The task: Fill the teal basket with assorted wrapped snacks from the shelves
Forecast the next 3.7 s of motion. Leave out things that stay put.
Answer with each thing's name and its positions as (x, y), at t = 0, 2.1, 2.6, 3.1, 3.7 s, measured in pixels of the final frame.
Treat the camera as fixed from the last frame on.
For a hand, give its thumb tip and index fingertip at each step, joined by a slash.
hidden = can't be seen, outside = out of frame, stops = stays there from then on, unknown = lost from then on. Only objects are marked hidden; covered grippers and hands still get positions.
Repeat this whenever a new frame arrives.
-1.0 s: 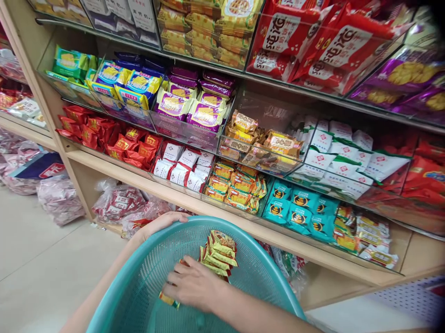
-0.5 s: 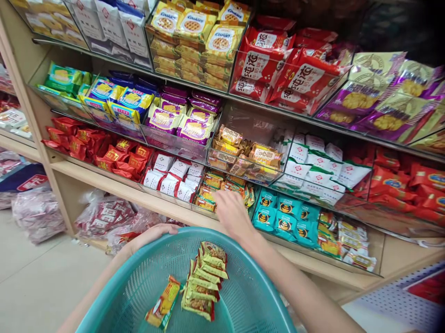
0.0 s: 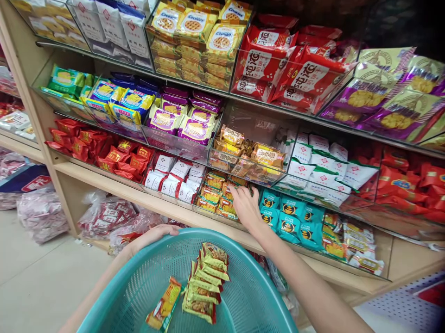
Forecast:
teal plastic basket: (189, 289) (182, 308) (180, 309) (188, 299) (189, 284)
orange and green snack packet: (240, 190) (159, 303) (171, 299) (175, 286) (175, 286)
right hand: (237, 198)/(230, 185) (174, 296)/(165, 295) (182, 287)/(173, 292) (193, 232)/(183, 224) (224, 182)/(223, 177)

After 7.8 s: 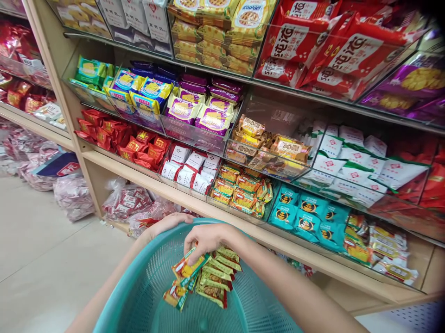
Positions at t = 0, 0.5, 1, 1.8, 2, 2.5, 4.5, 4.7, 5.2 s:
right hand: (190, 270)/(189, 260) (191, 273)/(183, 259) (171, 301)/(186, 243) (166, 314)/(180, 248) (171, 309)/(180, 248) (164, 312)/(179, 248) (176, 268)/(190, 225) (236, 204)/(231, 193) (246, 200)/(246, 198)

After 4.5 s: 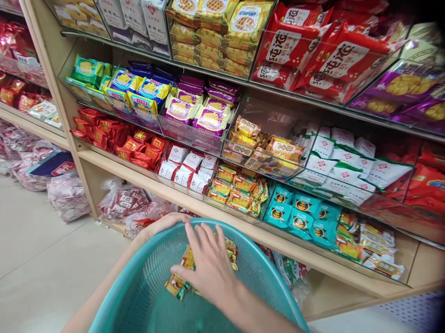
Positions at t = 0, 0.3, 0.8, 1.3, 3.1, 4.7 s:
orange and green snack packet: hidden hidden (256, 188) (254, 190) (194, 244) (194, 257)
right hand: (173, 266)/(187, 224) (233, 203)/(227, 193) (242, 199)/(243, 198) (243, 195)/(244, 196) (175, 307)/(177, 270) (244, 189)/(242, 184)

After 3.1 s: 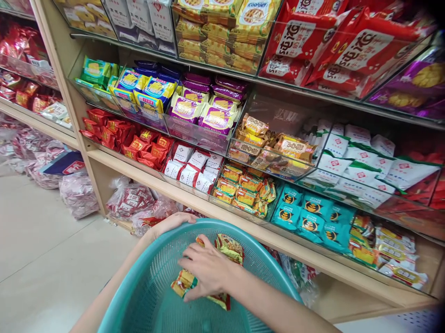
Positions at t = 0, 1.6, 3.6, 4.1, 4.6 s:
teal plastic basket: (203, 283) (205, 272) (202, 278) stops
orange and green snack packet: (200, 244) (201, 259) stops
orange and green snack packet: hidden (263, 182) (206, 246) stops
right hand: (181, 306)/(183, 269) (251, 189)/(249, 183) (204, 245)/(200, 230) (205, 234)/(204, 230) (207, 237)/(204, 228)

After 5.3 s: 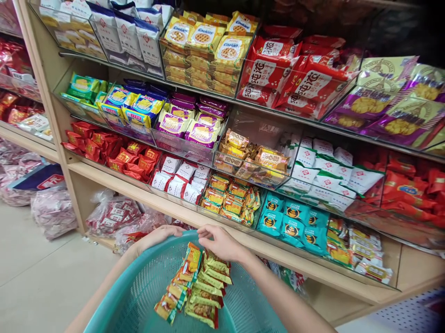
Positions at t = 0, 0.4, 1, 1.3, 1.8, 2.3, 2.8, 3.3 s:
orange and green snack packet: hidden hidden (250, 195) (250, 194) (250, 194) (253, 199) (202, 253) (197, 256)
right hand: (200, 240)/(196, 236) (235, 204)/(229, 201) (238, 207)/(233, 204) (236, 208)/(235, 206) (238, 208)/(233, 205) (238, 211)/(232, 207) (203, 247)/(198, 232) (194, 250)/(187, 236)

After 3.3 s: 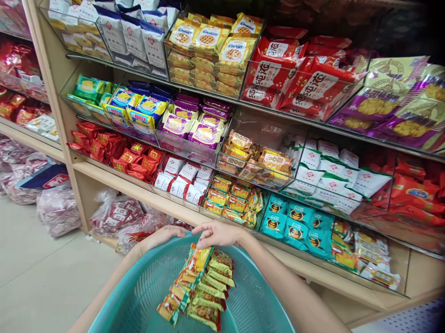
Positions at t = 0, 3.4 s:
teal plastic basket: (193, 290) (176, 255)
orange and green snack packet: (200, 257) (182, 253)
left hand: (184, 236)/(192, 239) (161, 244)/(173, 236)
right hand: (197, 251)/(190, 237) (218, 244)/(213, 239)

